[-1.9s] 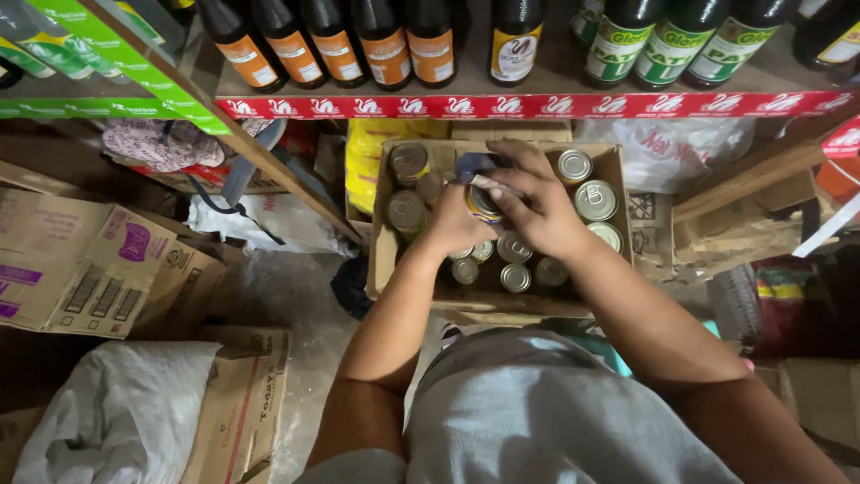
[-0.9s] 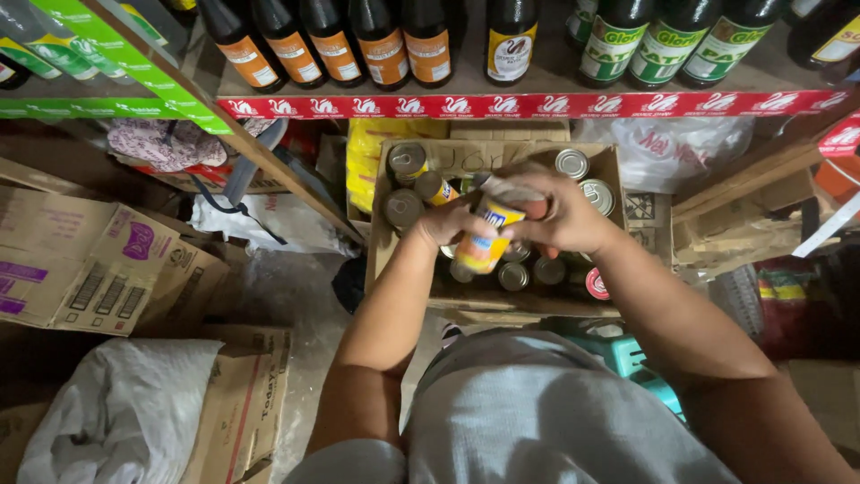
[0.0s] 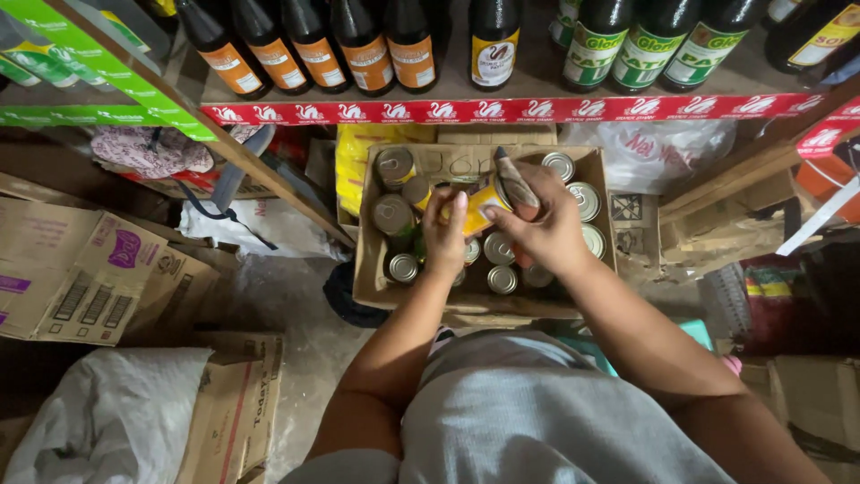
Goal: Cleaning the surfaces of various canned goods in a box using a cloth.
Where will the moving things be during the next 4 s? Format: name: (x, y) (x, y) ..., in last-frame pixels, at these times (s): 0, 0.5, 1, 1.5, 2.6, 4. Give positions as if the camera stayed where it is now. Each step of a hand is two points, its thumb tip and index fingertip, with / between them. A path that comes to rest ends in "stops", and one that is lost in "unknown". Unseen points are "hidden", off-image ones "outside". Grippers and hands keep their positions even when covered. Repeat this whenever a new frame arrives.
orange and dark blue cloth: (516, 188) (513, 193) (531, 222) (549, 188) (576, 219) (651, 194)
slim yellow and orange can: (481, 207) (481, 213) (487, 216) (470, 200) (477, 174) (539, 223)
left hand: (460, 199)/(460, 198) (458, 194)/(473, 198) (463, 191)/(492, 206) (438, 195)/(486, 199) (484, 171)/(474, 166) (446, 208)/(432, 164)
right hand: (491, 216)/(508, 167) (491, 220)/(498, 176) (537, 214)/(526, 188) (584, 152)/(542, 153) (572, 237)/(568, 219) (707, 195)/(672, 168)

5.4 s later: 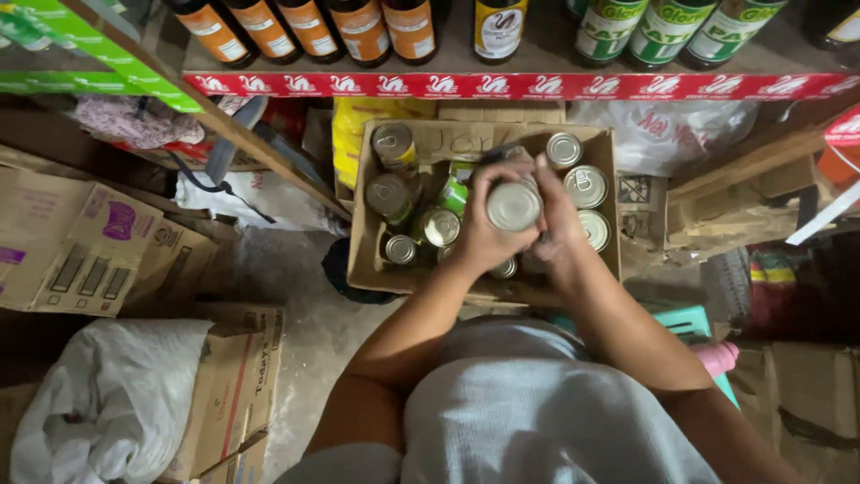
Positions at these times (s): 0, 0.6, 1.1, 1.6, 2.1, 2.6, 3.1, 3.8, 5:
orange and dark blue cloth: (517, 161) (530, 148) (487, 176) (495, 196) (547, 171) (479, 195) (478, 193) (491, 180) (535, 197)
slim yellow and orange can: (512, 207) (494, 198) (492, 203) (498, 235) (487, 211) (476, 218) (482, 219) (463, 185) (472, 187)
left hand: (541, 219)/(516, 176) (517, 214)/(501, 175) (524, 204)/(496, 182) (516, 227)/(515, 206) (510, 230)/(501, 196) (494, 234)/(485, 195) (493, 247)/(496, 215) (456, 184)/(467, 155) (502, 200)/(469, 161)
right hand: (546, 159)/(514, 166) (530, 163)/(523, 171) (502, 195)/(490, 180) (524, 206)/(511, 215) (596, 133)/(575, 170) (513, 231)/(486, 209) (511, 223)/(479, 201) (501, 207)/(498, 173) (548, 152)/(526, 155)

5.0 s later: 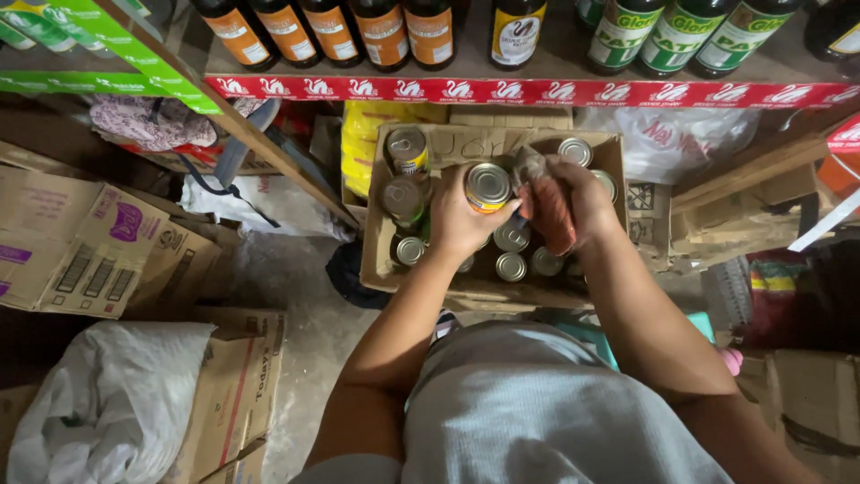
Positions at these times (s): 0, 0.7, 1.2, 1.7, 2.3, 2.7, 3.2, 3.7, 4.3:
orange and dark blue cloth: (546, 202) (523, 204) (516, 209) (523, 238) (527, 228) (531, 233) (532, 210) (538, 197) (536, 215)
slim yellow and orange can: (486, 190) (491, 199) (488, 204) (492, 196) (505, 203) (507, 203) (492, 200) (495, 201) (482, 192)
left hand: (514, 204)/(482, 165) (502, 207)/(489, 170) (491, 213)/(494, 179) (488, 198)/(497, 172) (515, 200)/(509, 174) (521, 203)/(506, 169) (500, 223)/(496, 170) (497, 223)/(498, 175) (485, 191)/(490, 164)
right hand: (559, 158)/(537, 160) (531, 173)/(522, 175) (513, 191)/(515, 185) (517, 193)/(525, 196) (537, 197)/(498, 155) (534, 203)/(513, 183) (520, 195)/(521, 156) (527, 194)/(523, 175) (518, 190)/(526, 184)

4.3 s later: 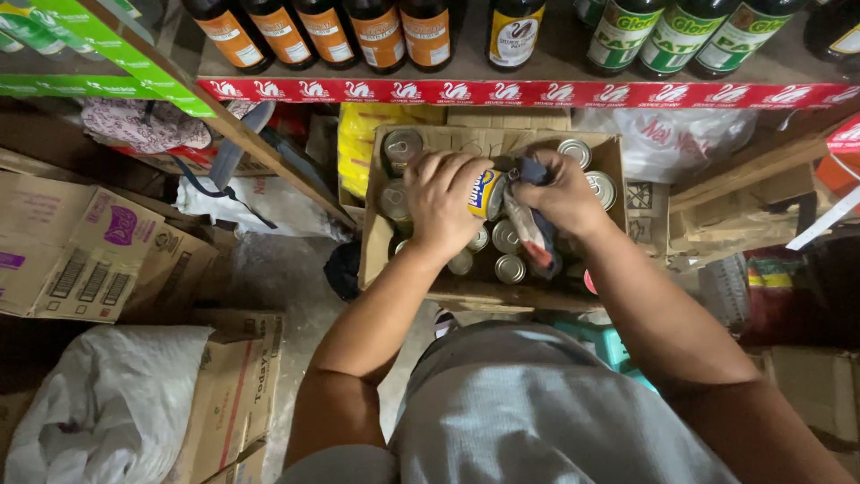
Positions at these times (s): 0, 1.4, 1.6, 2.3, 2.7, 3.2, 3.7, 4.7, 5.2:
orange and dark blue cloth: (532, 215) (572, 181) (564, 193) (514, 188) (532, 191) (546, 218) (655, 225) (688, 223) (670, 200)
slim yellow and orange can: (478, 192) (465, 166) (477, 171) (488, 181) (489, 181) (496, 148) (535, 153) (546, 177) (546, 177)
left hand: (481, 191)/(486, 164) (482, 177)/(465, 140) (507, 189)/(488, 156) (463, 156)/(501, 159) (497, 165)/(505, 161) (509, 138)/(503, 131) (553, 169)/(535, 138) (504, 187)/(503, 155) (450, 261)/(456, 198)
right hand: (514, 190)/(522, 183) (617, 131)/(600, 125) (597, 141)/(567, 135) (526, 181)/(520, 154) (553, 142)/(530, 127) (577, 174)/(549, 164) (685, 178)/(652, 170) (710, 192)/(680, 181) (691, 175)/(653, 159)

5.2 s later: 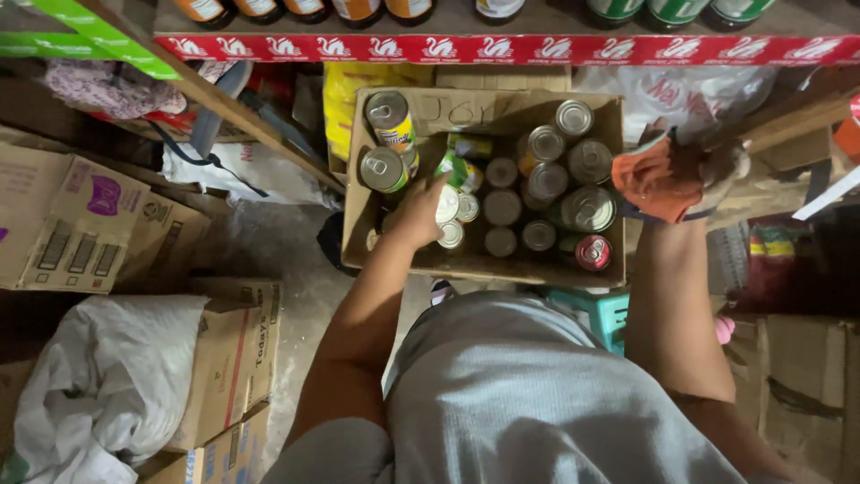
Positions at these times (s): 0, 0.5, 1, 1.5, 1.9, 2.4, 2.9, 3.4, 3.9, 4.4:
orange and dark blue cloth: (672, 177) (626, 145) (523, 174) (549, 198) (533, 193) (548, 170) (561, 183) (600, 201) (556, 181) (542, 199)
large green and yellow can: (441, 204) (452, 182) (498, 186) (515, 200) (508, 208) (524, 209) (532, 233) (524, 230) (505, 203) (503, 207)
left hand: (441, 239)/(446, 173) (475, 200)/(445, 154) (526, 215)/(501, 155) (522, 231)/(529, 151) (518, 238)/(525, 141) (538, 245)/(508, 134) (548, 250)/(557, 205) (524, 258)/(540, 212) (519, 241)/(512, 164) (524, 238)/(507, 170)
right hand: (696, 150)/(656, 132) (691, 118)/(637, 87) (542, 183)/(532, 149) (550, 169)/(525, 161) (549, 180)/(533, 158) (538, 187)/(549, 163) (584, 185)/(582, 197) (664, 149)/(622, 184) (572, 190)/(572, 165) (524, 236)/(523, 201)

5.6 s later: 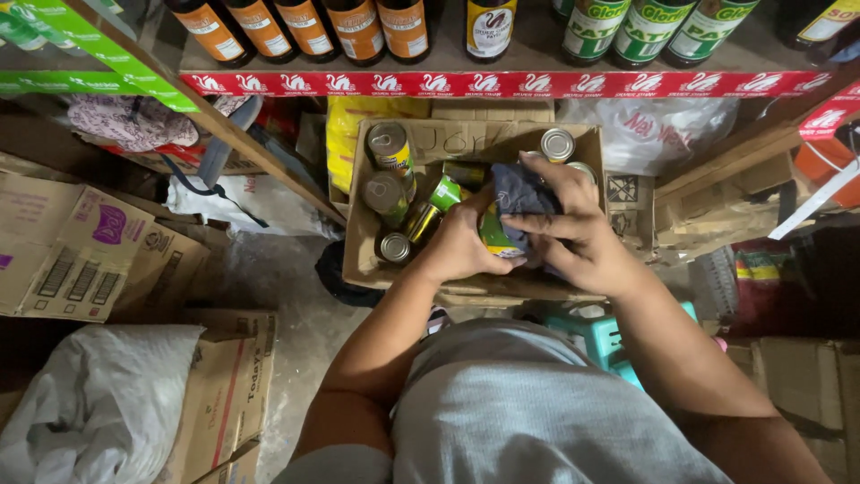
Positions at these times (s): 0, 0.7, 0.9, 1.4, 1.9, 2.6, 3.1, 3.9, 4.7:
orange and dark blue cloth: (524, 202) (529, 206) (536, 226) (514, 171) (534, 166) (536, 170) (546, 171) (557, 217) (557, 215)
large green and yellow can: (501, 229) (499, 223) (498, 218) (499, 194) (510, 207) (511, 205) (510, 203) (511, 201) (488, 180)
left hand: (522, 261)/(516, 193) (508, 255)/(502, 188) (506, 244)/(506, 183) (504, 209)/(492, 161) (465, 186)/(498, 190) (494, 223)/(498, 159) (502, 237)/(488, 150) (517, 231)/(481, 177) (485, 217)/(452, 156)
right hand: (536, 242)/(509, 222) (544, 226)/(526, 198) (541, 220)/(528, 190) (489, 223)/(518, 163) (520, 233)/(543, 174) (520, 230)/(543, 173) (521, 228)/(556, 171) (534, 208)/(559, 178) (581, 200)/(573, 176)

